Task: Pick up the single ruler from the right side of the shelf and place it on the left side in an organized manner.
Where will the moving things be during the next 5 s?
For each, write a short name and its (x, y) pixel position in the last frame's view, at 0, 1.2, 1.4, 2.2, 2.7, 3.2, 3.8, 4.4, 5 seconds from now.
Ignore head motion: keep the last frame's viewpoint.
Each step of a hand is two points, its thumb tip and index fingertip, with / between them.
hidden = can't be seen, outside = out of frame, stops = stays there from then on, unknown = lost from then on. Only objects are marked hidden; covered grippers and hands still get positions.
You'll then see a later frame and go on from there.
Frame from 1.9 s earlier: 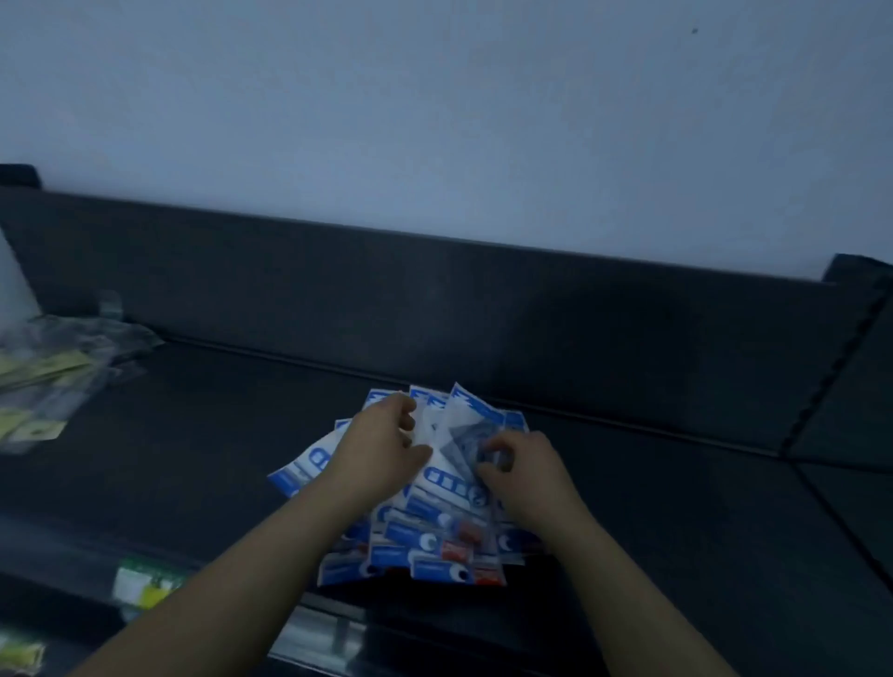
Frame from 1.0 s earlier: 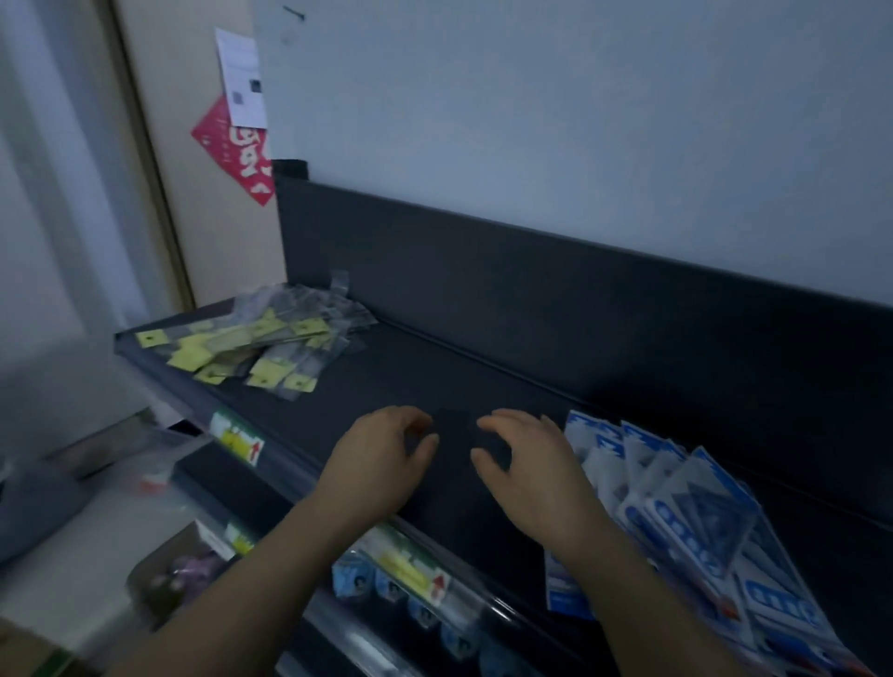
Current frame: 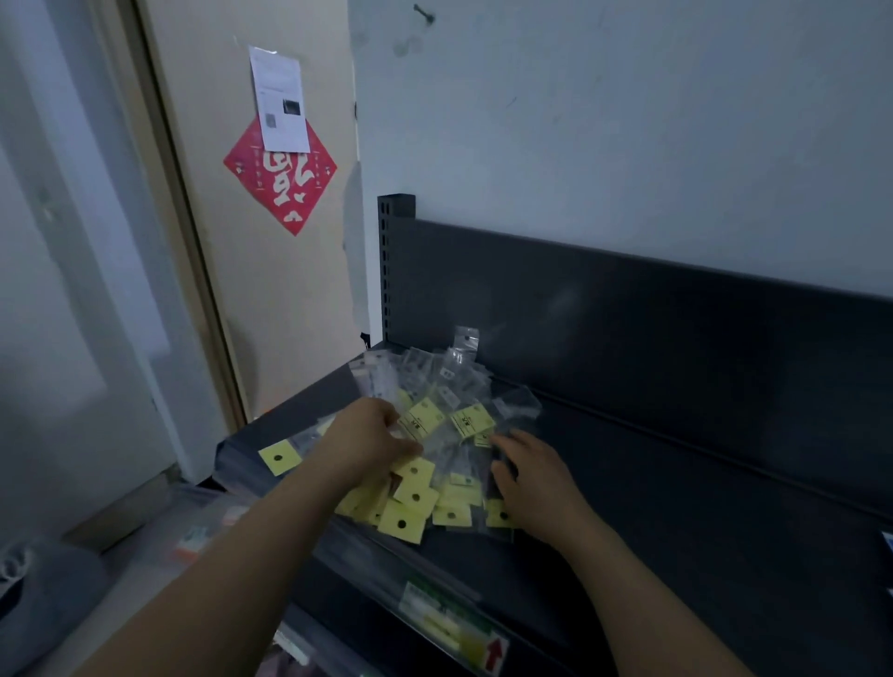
bundle of yellow-tagged rulers: hidden (386, 411) (379, 417) (376, 419) (368, 406) (411, 394) (427, 398) (375, 387) (409, 400)
left hand: (419, 442)/(397, 438) (398, 443)/(389, 430) (392, 443)/(387, 438) (383, 432)/(383, 422) (369, 424)/(388, 414) (407, 392)/(419, 380) (405, 406)/(430, 398) (374, 392)/(389, 386) (396, 408)/(412, 393)
right hand: (493, 455)/(489, 430) (465, 431)/(460, 413) (435, 432)/(468, 416) (403, 447)/(442, 449) (465, 412)/(455, 424) (428, 415)/(416, 423) (429, 415)/(428, 410) (408, 429)/(432, 436) (430, 411)/(424, 414)

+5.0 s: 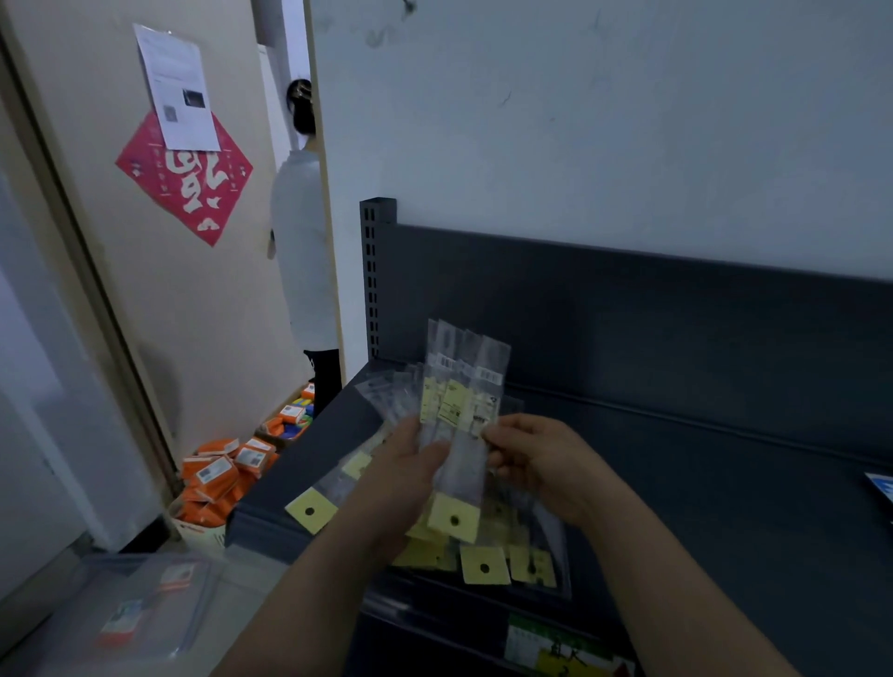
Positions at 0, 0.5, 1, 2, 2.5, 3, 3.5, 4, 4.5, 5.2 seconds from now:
bundle of yellow-tagged rulers: (455, 426) (388, 423) (445, 434) (462, 448) (470, 445) (471, 432) (492, 436) (399, 402) (326, 410) (328, 419)
pile of yellow-tagged rulers: (467, 516) (467, 516) (467, 516) (467, 516) (467, 516) (467, 516) (467, 516) (467, 516) (415, 469) (428, 469)
yellow-tagged ruler in clear sleeve: hidden hidden hidden (520, 499) (547, 501) (567, 493) (537, 426) hidden hidden hidden
left hand: (444, 437)/(455, 417) (398, 437)/(405, 424) (452, 440)/(454, 420) (459, 449)/(462, 433) (490, 453)/(471, 432) (481, 457)/(478, 428) (500, 435)/(507, 428) (403, 420)/(413, 391) (331, 423)/(341, 401) (327, 438)/(338, 413)
right hand: (481, 435)/(475, 439) (456, 471)/(503, 469) (495, 432)/(489, 436) (508, 476)/(522, 433) (517, 483)/(536, 459) (546, 480)/(586, 477) (526, 419)/(522, 417) (460, 448)/(476, 435) (407, 456)/(419, 404) (463, 438)/(456, 407)

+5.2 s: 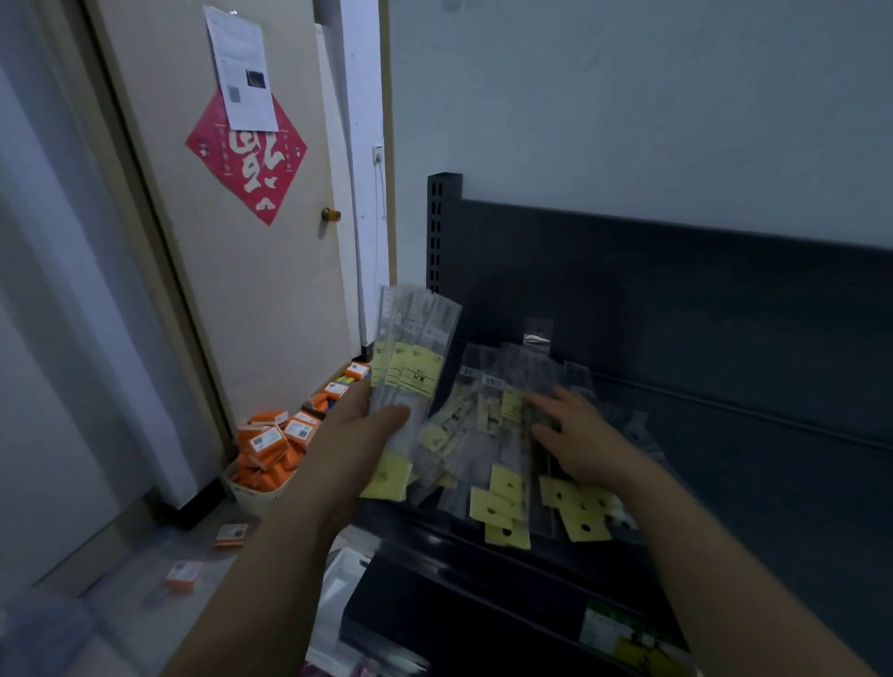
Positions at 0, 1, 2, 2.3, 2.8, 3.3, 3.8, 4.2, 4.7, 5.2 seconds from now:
bundle of yellow-tagged rulers: (405, 391) (450, 395) (441, 393) (456, 382) (534, 384) (598, 422) (729, 400) (787, 411) (793, 467) (794, 460)
pile of yellow-tagged rulers: (502, 447) (531, 455) (531, 455) (531, 455) (531, 455) (531, 455) (531, 455) (537, 451) (508, 445) (508, 445)
yellow-tagged ruler in clear sleeve: hidden (525, 429) (517, 412) (556, 381) hidden hidden hidden hidden hidden hidden
left hand: (402, 409)/(414, 385) (448, 403)/(464, 380) (440, 402)/(453, 388) (453, 398)/(464, 379) (539, 418)/(552, 385) (560, 447)/(602, 433) (655, 391)/(629, 364) (749, 530)/(728, 470) (716, 436)/(712, 353) (713, 431)/(722, 416)
right hand: (531, 419)/(522, 387) (509, 435)/(542, 437) (505, 421)/(536, 429) (555, 389)/(553, 405) (545, 399)/(543, 382) (674, 376)/(699, 331) (799, 446)/(826, 451) (842, 462)/(875, 479) (851, 491)/(862, 482) (874, 491)/(877, 477)

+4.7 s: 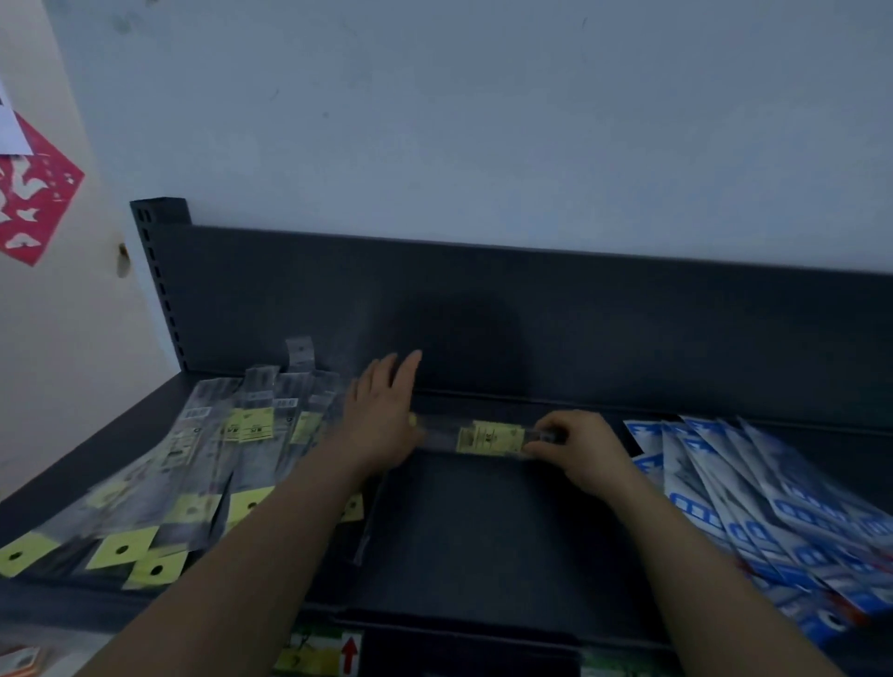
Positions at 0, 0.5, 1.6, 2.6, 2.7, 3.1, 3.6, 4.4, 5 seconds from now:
bundle of yellow-tagged rulers: (477, 437) (486, 430) (470, 402) stops
bundle of clear rulers: hidden hidden hidden (350, 387) (352, 383) (336, 445) (214, 429) (278, 408) (198, 424)
left hand: (423, 423)/(415, 350) (429, 419)/(435, 404) (399, 392)/(404, 376) (377, 484)/(358, 471) (372, 485)/(359, 456) (336, 460)/(324, 468) (225, 434)/(230, 424) (285, 419)/(290, 405) (199, 437)/(217, 412)
right hand: (520, 447)/(530, 438) (541, 443)/(542, 431) (529, 404)/(525, 389) (435, 460)/(422, 439) (437, 460)/(424, 440) (438, 453)/(422, 435) (363, 475)/(351, 444) (296, 438)/(293, 441) (310, 462)/(325, 446)

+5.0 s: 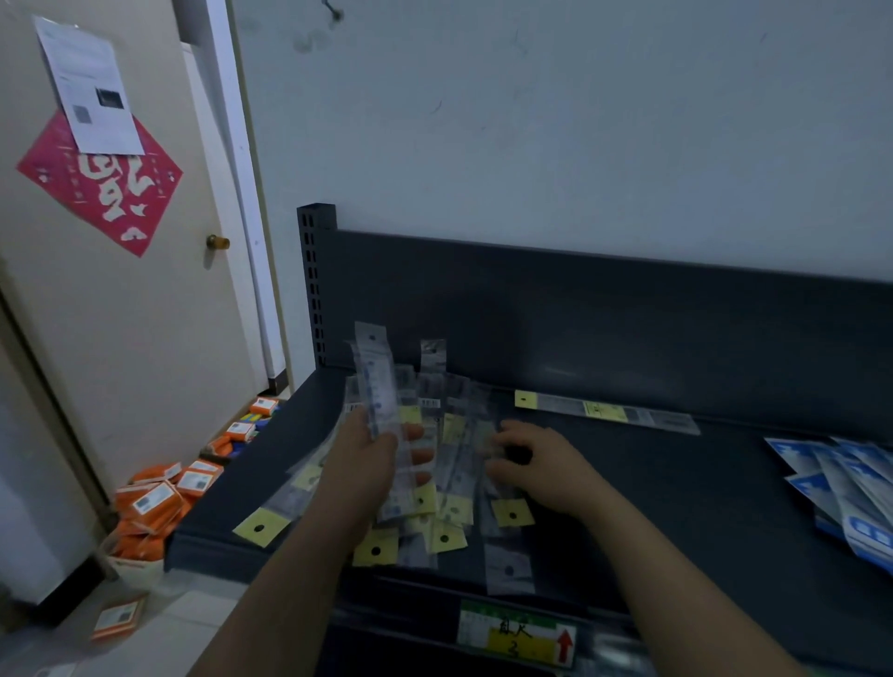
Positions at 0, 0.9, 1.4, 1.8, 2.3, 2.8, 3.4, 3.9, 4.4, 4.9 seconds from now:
bundle of clear rulers: (385, 419) (430, 432) (429, 416) (413, 440) (428, 444) (439, 410) (480, 455) (426, 435) (438, 429) (451, 428)
yellow-tagged ruler in clear sleeve: (498, 461) (498, 461) (498, 461) (498, 461) (498, 461) (498, 461) (498, 461) (545, 459) (572, 435) (582, 418)
clear ruler in plain sleeve: (504, 530) (504, 530) (504, 530) (599, 508) (640, 516) (657, 458) (574, 443) hidden hidden hidden
left hand: (390, 431)/(398, 408) (443, 443)/(444, 427) (442, 419)/(444, 408) (433, 440)/(424, 418) (450, 442)/(451, 432) (476, 418)/(455, 410) (505, 456)/(500, 443) (438, 440)/(450, 418) (449, 437)/(469, 426) (458, 437)/(468, 421)
right hand: (482, 460)/(484, 445) (527, 442)/(521, 442) (509, 492)/(538, 470) (547, 487)/(563, 500) (558, 499)/(572, 496) (597, 474)/(603, 470) (560, 407)/(563, 396) (566, 478)/(566, 458) (611, 461)/(617, 464) (622, 450)/(622, 453)

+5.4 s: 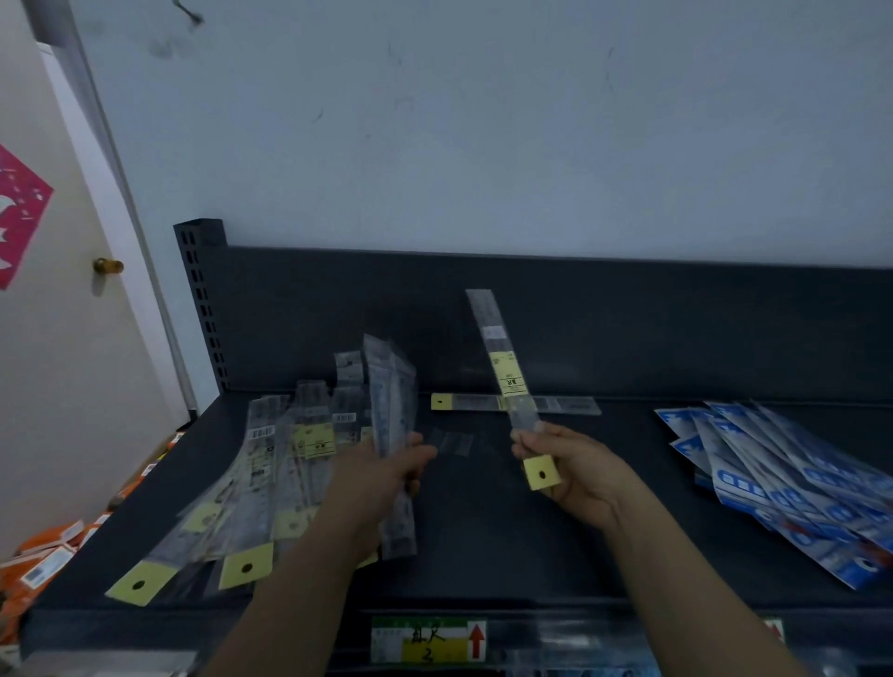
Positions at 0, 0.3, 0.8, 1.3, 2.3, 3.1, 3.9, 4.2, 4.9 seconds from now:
bundle of clear rulers: (392, 444) (440, 444) (389, 413) (393, 389) (268, 470) (276, 465) (225, 465) (253, 467) (395, 445)
yellow-tagged ruler in clear sleeve: (512, 387) (505, 385) (513, 419) (520, 406) (523, 422) stops
yellow-tagged ruler in clear sleeve: hidden (369, 460) (369, 460) (369, 460) (369, 460) (369, 460) (400, 463) (406, 464) (460, 414)
left hand: (433, 450)/(422, 445) (485, 464)/(470, 449) (426, 421)/(418, 414) (421, 388)/(419, 391) (297, 472)/(300, 482) (306, 463)/(310, 468) (250, 454)/(266, 458) (283, 461)/(292, 467) (451, 488)/(423, 442)
right hand: (517, 440)/(516, 424) (485, 439)/(477, 430) (583, 406)/(583, 407) (592, 404)/(596, 399) (376, 466)/(411, 460) (420, 433)/(420, 443) (387, 473)/(409, 463) (401, 481)/(430, 473) (446, 428)/(448, 429)

